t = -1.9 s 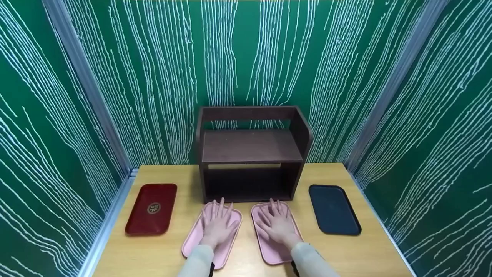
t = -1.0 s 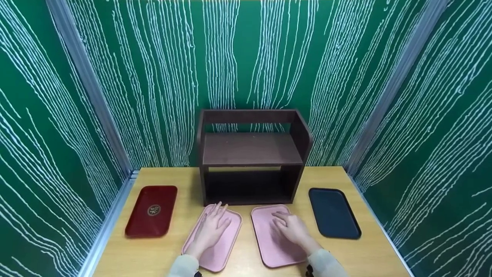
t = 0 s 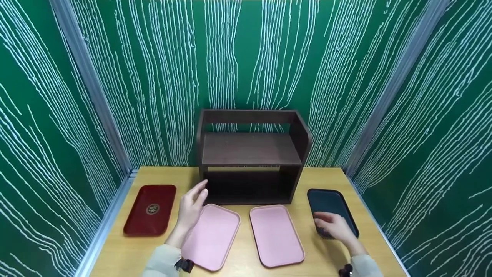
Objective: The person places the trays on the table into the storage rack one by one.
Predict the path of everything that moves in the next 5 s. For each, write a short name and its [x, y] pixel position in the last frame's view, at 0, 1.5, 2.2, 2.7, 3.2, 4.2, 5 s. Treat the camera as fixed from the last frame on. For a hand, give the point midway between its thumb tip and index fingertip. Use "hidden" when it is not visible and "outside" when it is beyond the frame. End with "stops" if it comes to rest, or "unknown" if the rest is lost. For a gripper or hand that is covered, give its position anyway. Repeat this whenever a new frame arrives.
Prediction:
left hand: [216, 183] [208, 141] stops
right hand: [325, 216] [365, 222] [366, 226] [366, 230] stops

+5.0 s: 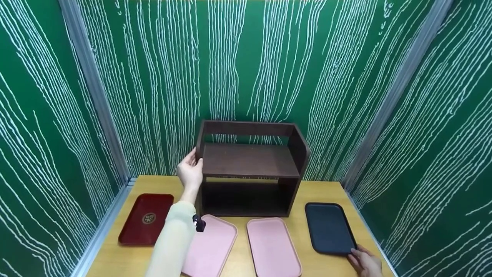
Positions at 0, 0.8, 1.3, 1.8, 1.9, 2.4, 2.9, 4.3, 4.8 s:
dark blue tray: [331, 228] [335, 221] [335, 204] [334, 195] [334, 194] [334, 187] [338, 176] [313, 164] [301, 163]
right hand: [364, 247] [365, 241] [365, 229] [365, 221] [364, 220] [362, 214] [363, 206] [343, 194] [332, 194]

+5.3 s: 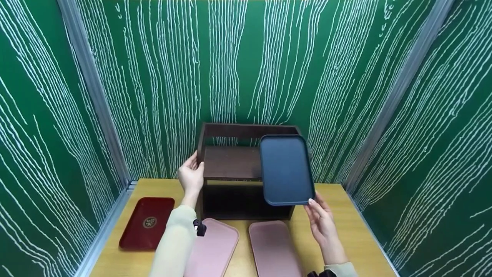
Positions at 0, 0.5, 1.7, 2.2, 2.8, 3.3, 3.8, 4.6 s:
dark blue tray: [287, 169] [277, 171] [275, 168] [277, 168] [277, 166] stops
right hand: [322, 195] [314, 194] [309, 185] [310, 182] [310, 179] [308, 182] [307, 181] [305, 178]

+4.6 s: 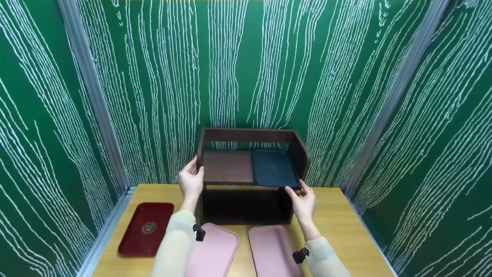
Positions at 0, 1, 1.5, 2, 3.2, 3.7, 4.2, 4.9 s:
right hand: [304, 182] [306, 184] [303, 197] [305, 232] [310, 265] [310, 266] [310, 265] [311, 271]

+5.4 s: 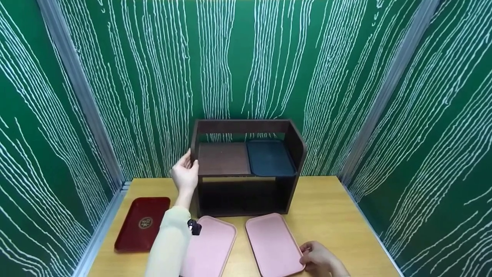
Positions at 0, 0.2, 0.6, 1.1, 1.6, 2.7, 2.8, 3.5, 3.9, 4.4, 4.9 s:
pink tray: [274, 245] [275, 245] [275, 242] [274, 240] [273, 237] [259, 227] [256, 225] [245, 218] [237, 211] [234, 200] [228, 186]
right hand: [310, 256] [310, 254] [311, 249] [311, 247] [309, 243] [296, 234] [293, 232] [282, 226] [274, 221] [269, 213] [262, 201]

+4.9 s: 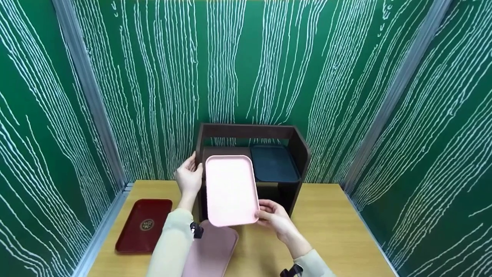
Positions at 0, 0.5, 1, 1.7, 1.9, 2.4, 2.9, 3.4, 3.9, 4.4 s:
pink tray: [231, 190] [230, 180] [227, 175] [227, 174] [227, 174] [227, 174] [227, 173] [226, 172] [224, 168] [224, 164]
right hand: [264, 207] [262, 196] [259, 188] [259, 185] [257, 188] [256, 189] [256, 190] [255, 188] [252, 183] [251, 180]

